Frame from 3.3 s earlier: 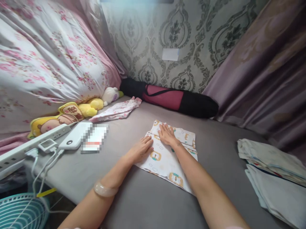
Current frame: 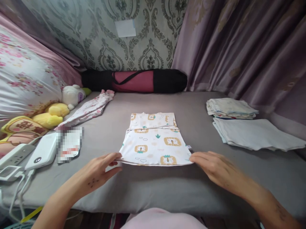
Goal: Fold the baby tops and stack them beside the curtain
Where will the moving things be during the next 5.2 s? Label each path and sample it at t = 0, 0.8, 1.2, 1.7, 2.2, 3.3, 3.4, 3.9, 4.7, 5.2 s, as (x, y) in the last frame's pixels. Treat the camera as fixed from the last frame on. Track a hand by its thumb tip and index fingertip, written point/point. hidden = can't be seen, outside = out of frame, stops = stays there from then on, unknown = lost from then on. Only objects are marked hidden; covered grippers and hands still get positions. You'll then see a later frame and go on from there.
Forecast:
white lion-print baby top: (154, 139) (152, 126) (153, 123) stops
left hand: (119, 165)/(122, 158) (127, 120)/(128, 120) (130, 115)/(130, 113) (131, 115)/(130, 117) (123, 117)/(124, 121) (145, 121)/(139, 115) (145, 121)/(139, 115) (139, 126)/(137, 120) (135, 127)/(134, 122) (134, 126)/(133, 121)
right hand: (203, 162)/(189, 162) (179, 117)/(177, 115) (178, 113)/(175, 111) (175, 114)/(175, 112) (178, 113)/(178, 111) (163, 122)/(164, 115) (166, 122)/(168, 116) (165, 119)/(166, 112) (151, 121)/(151, 115) (144, 124)/(143, 117)

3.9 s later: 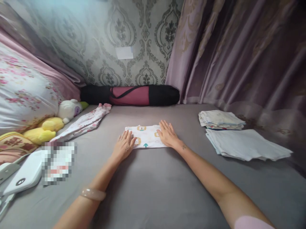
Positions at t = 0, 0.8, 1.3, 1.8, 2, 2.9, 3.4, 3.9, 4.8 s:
left hand: (135, 139)/(133, 132) (131, 140)/(130, 134) (129, 139)/(129, 134) (126, 137)/(128, 133) (124, 136)/(126, 133) (132, 137)/(132, 132) (146, 133)/(144, 127) (142, 133)/(139, 127) (136, 128)/(138, 127)
right hand: (160, 131)/(161, 123) (147, 133)/(146, 127) (140, 136)/(139, 130) (134, 134)/(135, 128) (130, 134)/(131, 127) (137, 133)/(138, 126) (150, 132)/(149, 126) (154, 131)/(156, 125) (164, 128)/(161, 125)

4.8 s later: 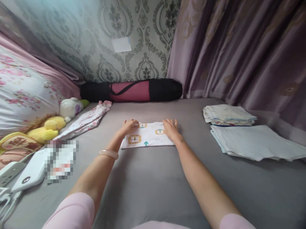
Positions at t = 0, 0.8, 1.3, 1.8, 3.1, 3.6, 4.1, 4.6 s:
white lion-print baby top: (148, 134) (151, 134) (152, 122) (151, 138) stops
left hand: (136, 126)/(139, 125) (136, 125)/(134, 124) (134, 123)/(134, 124) (140, 132)/(143, 132) (133, 139)/(134, 132) (131, 138)/(133, 132) (129, 136)/(130, 131) (124, 134)/(126, 129)
right hand: (165, 126)/(162, 123) (166, 121)/(163, 121) (170, 121)/(166, 120) unknown

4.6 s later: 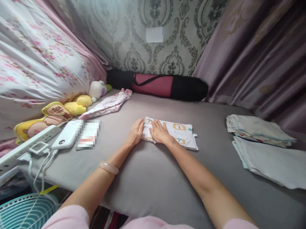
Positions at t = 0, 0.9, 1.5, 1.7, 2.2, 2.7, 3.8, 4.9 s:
white lion-print baby top: (170, 134) (170, 134) (170, 134) (170, 134) (170, 134) (171, 134) (239, 145) (301, 170)
left hand: (143, 123)/(145, 120) (163, 127)/(164, 121) (161, 127)/(160, 120) (159, 129)/(157, 123) (151, 128)/(149, 121) (146, 126)/(143, 127) unknown
right hand: (149, 127)/(151, 121) (167, 128)/(166, 121) (173, 129)/(174, 122) (176, 131)/(177, 125) (185, 133)/(185, 126) (193, 134)/(191, 137) (264, 146)/(262, 144) outside

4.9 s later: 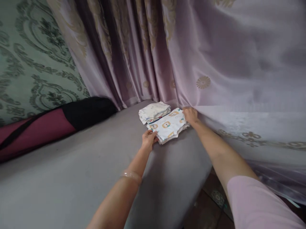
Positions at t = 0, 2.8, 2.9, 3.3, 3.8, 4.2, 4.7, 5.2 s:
white lion-print baby top: (168, 125) (155, 130) stops
pink heart-print long-sleeved baby top: hidden outside outside outside (25, 211) (38, 187) (69, 185) (70, 185)
left hand: (158, 131)/(153, 130) outside unknown
right hand: (184, 112)/(183, 112) (136, 145)/(132, 141) (123, 151)/(122, 147) (65, 171)/(63, 171) (50, 171)/(57, 170) (62, 145)/(70, 141) (96, 148)/(88, 150) (96, 146)/(88, 148)

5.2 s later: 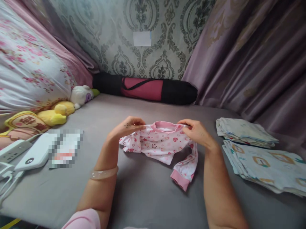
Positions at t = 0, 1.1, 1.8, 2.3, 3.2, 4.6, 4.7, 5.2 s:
pink heart-print long-sleeved baby top: (160, 142) (169, 107) (174, 122) (178, 204) (154, 156) (156, 142) (156, 141) (153, 142)
left hand: (147, 127)/(145, 129) (126, 65)/(130, 73) (123, 75)/(130, 61) (83, 90)/(102, 70) (142, 119)/(142, 120) (176, 124)/(177, 124) (178, 125)/(179, 123) (182, 131)/(182, 123)
right hand: (185, 129)/(177, 125) (224, 67)/(210, 63) (248, 81)/(251, 61) outside/(266, 84) (167, 121)/(167, 122) (213, 145)/(210, 144) (219, 138)/(215, 137) (229, 133)/(230, 129)

